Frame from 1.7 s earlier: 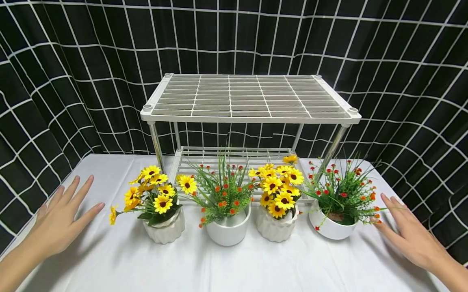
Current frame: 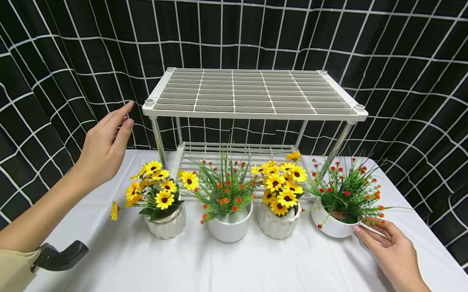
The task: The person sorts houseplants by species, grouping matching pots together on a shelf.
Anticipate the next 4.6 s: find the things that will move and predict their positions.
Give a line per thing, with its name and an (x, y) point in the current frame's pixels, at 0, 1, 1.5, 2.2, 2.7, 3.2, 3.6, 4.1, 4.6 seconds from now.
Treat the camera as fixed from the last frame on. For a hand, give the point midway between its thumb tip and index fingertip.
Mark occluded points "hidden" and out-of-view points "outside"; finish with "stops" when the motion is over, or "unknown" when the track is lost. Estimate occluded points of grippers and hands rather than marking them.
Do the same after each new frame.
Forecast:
red-flowered plant in round white pot: (341, 206) (341, 205) (340, 205) (342, 205) (353, 201) (365, 192) (381, 178) (399, 152) (423, 126)
left hand: (152, 114) (175, 108) stops
right hand: (356, 215) (346, 207) (343, 206) (341, 204) (354, 201) (369, 194) (381, 185) (398, 163) (423, 141)

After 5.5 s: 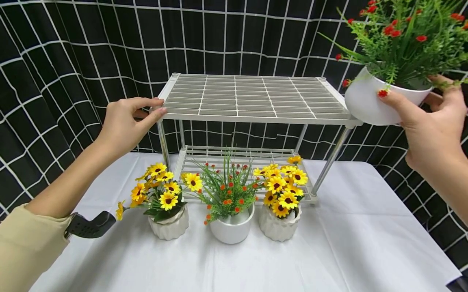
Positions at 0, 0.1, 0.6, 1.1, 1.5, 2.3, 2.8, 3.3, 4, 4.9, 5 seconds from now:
red-flowered plant in round white pot: (393, 65) (382, 62) (341, 56) (301, 52) (272, 52) (231, 52) (212, 54) (208, 60) stops
right hand: (398, 88) (385, 85) (345, 78) (311, 72) (286, 70) (247, 71) (229, 73) (227, 76) (242, 86) (261, 127) (261, 134)

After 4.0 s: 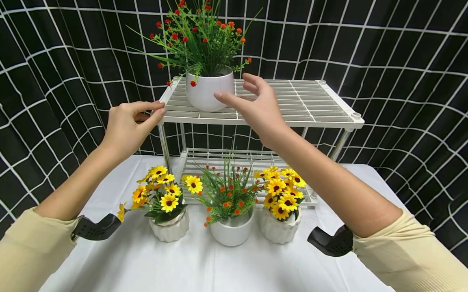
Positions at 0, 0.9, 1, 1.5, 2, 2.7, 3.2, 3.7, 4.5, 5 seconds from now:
orange-flowered plant in tall white pot: (231, 209) (231, 209) (231, 209) (231, 209) (231, 209) (231, 209) (229, 209) (221, 205) (219, 205) (218, 208)
right hand: (242, 90) (260, 130) (261, 137) (263, 172) (261, 205) (254, 213) (244, 207) (239, 201) (233, 201) (232, 204)

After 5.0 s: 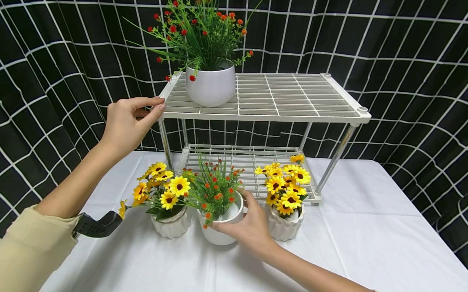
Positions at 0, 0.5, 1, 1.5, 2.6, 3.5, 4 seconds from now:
orange-flowered plant in tall white pot: (219, 205) (221, 204) (226, 189) (246, 157) (309, 62) (303, 50) (303, 52)
right hand: (234, 201) (237, 198) (243, 185) (261, 159) (322, 70) (315, 58) (313, 62)

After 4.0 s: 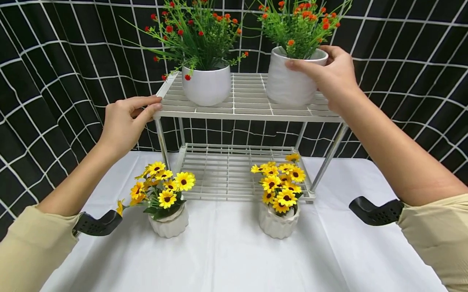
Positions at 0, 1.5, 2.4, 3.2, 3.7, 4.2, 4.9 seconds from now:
right hand: (307, 62) (316, 114) (312, 173) (296, 196) (293, 204) (290, 203) (287, 197)

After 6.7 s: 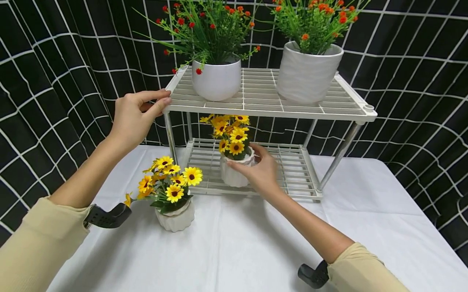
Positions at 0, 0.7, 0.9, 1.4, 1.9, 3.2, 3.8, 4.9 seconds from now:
yellow sunflowers in ribbed cream pot: (235, 148) (213, 145) stops
yellow sunflowers with drooping bloom in cream pot: (172, 195) (172, 195) (172, 195) (172, 195) (172, 195) (172, 194) (167, 191) (181, 187)
right hand: (249, 153) (228, 148) (227, 150) (228, 152) (230, 164) (190, 198) (185, 193) (199, 189)

